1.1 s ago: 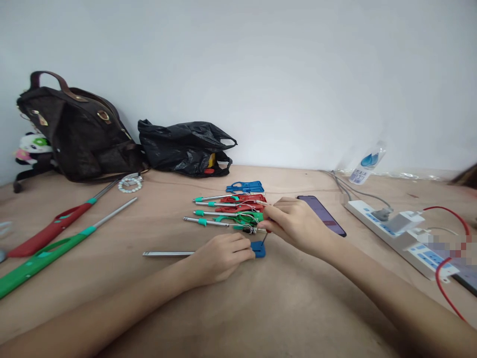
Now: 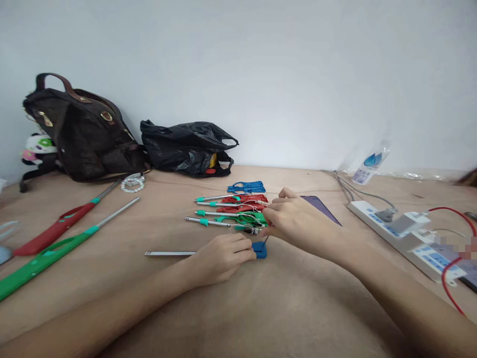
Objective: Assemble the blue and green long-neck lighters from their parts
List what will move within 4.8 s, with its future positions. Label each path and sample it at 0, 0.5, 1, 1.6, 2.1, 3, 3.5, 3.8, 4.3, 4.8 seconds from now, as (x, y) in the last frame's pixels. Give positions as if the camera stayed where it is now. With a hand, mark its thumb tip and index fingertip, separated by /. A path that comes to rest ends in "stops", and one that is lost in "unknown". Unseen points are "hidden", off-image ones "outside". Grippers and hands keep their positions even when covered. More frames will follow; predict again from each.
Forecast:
small red-handled screwdriver: (268, 236) (267, 235) (268, 233) (267, 236) (268, 236) (270, 231) (265, 234) (264, 233) (280, 204) (277, 202)
right hand: (261, 227)/(272, 227) (261, 231)/(268, 229) (265, 231)/(264, 230) (265, 225)/(272, 225) (264, 231)/(275, 227) (271, 226)/(269, 230) (258, 228)/(268, 225) (256, 221)/(271, 220) (271, 198)/(286, 209) (287, 208)/(289, 208)

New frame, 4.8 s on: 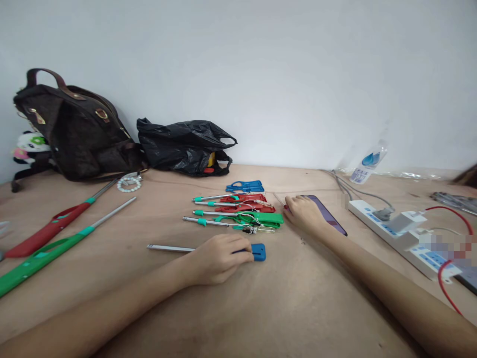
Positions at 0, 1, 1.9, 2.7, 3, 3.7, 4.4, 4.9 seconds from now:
blue long-neck lighter: (256, 252) (259, 261) (259, 260) (259, 261) (260, 261) (261, 264) (244, 263) (244, 263)
green lighter casing half: (257, 226) (257, 226) (257, 226) (252, 215) (256, 217) (254, 242) stops
metal lighter neck with wired igniter: (216, 224) (216, 224) (216, 224) (216, 224) (216, 224) (216, 224) (223, 231) (229, 223)
left hand: (240, 258)/(255, 264) (242, 269)/(259, 275) (243, 269)/(259, 274) (243, 268)/(258, 274) (243, 269)/(258, 275) (244, 269)/(258, 273) (216, 231)/(218, 233) (218, 220)/(226, 227)
right hand: (286, 208)/(288, 207) (275, 221)/(268, 214) (280, 209)/(276, 212) (274, 214)/(273, 218) (272, 218)/(274, 223) (270, 235)/(270, 240) (265, 227)/(264, 226) (276, 220)/(270, 221)

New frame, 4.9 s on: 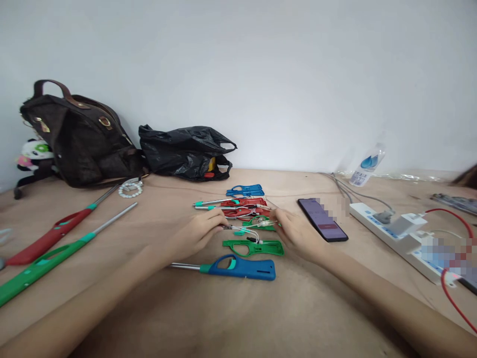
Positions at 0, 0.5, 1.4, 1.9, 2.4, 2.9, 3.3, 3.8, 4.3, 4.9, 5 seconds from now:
metal lighter neck with wired igniter: (230, 228) (229, 241) (230, 243) (230, 242) (230, 240) (230, 241) (230, 242) (229, 245) (229, 243) stops
left hand: (219, 225)/(226, 231) (222, 238)/(223, 247) (223, 240)/(226, 247) (223, 240)/(229, 245) (224, 239)/(230, 244) (224, 239)/(231, 242) (224, 241)/(232, 242) (223, 243)/(225, 248) (222, 242)/(222, 249) (222, 240)/(227, 243) (222, 239)/(228, 241)
right hand: (277, 224)/(271, 225) (267, 240)/(269, 242) (267, 244)/(264, 242) (272, 239)/(255, 234) (272, 237)/(254, 227) (271, 241)/(258, 235) (273, 243)/(260, 242) (267, 242)/(264, 241) (265, 243)/(260, 242) stops

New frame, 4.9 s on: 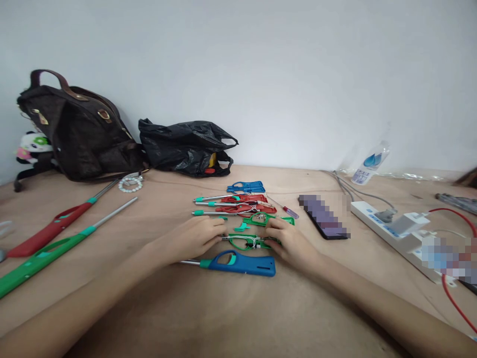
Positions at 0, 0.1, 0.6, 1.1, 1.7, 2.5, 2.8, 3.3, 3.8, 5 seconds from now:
metal lighter neck with wired igniter: (229, 237) (229, 236) (229, 236) (228, 237) (230, 237) (234, 237) (239, 238) stops
left hand: (221, 236)/(227, 239) (222, 235)/(227, 237) (223, 232)/(225, 238) (218, 232)/(219, 240) (221, 234)/(220, 240) (224, 235)/(222, 240) (227, 238)/(237, 237) (227, 237)/(238, 236) (226, 236)/(246, 234) (226, 236)/(240, 237)
right hand: (267, 239)/(262, 243) (266, 238)/(262, 242) (266, 237)/(265, 245) (266, 236)/(264, 247) (266, 236)/(265, 246) (258, 241)/(253, 244) (259, 242)/(253, 245) (260, 241)/(252, 243) (255, 243)/(253, 246) (258, 240)/(258, 244)

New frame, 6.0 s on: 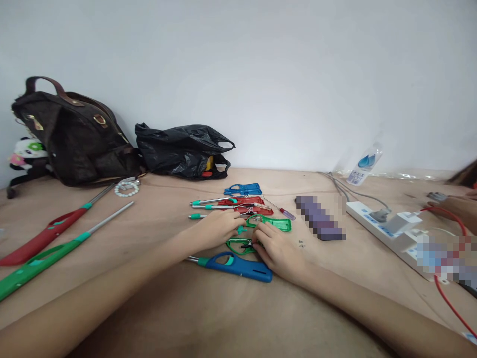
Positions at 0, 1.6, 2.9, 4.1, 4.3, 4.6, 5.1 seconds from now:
metal lighter neck with wired igniter: (236, 239) (242, 241) (241, 242) (193, 235) stops
small teal trigger piece: (241, 230) hidden (239, 243) hidden hidden hidden (244, 246)

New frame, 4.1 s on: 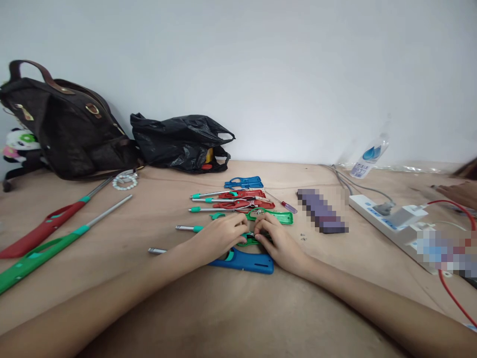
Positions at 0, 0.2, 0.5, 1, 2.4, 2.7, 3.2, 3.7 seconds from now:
metal lighter neck with wired igniter: (192, 229) (193, 229) (193, 229) (193, 229) (199, 221) stops
left hand: (244, 238)/(245, 238) (245, 239)/(246, 238) (243, 243)/(245, 241) (240, 232)/(245, 240) (239, 226)/(244, 235) stops

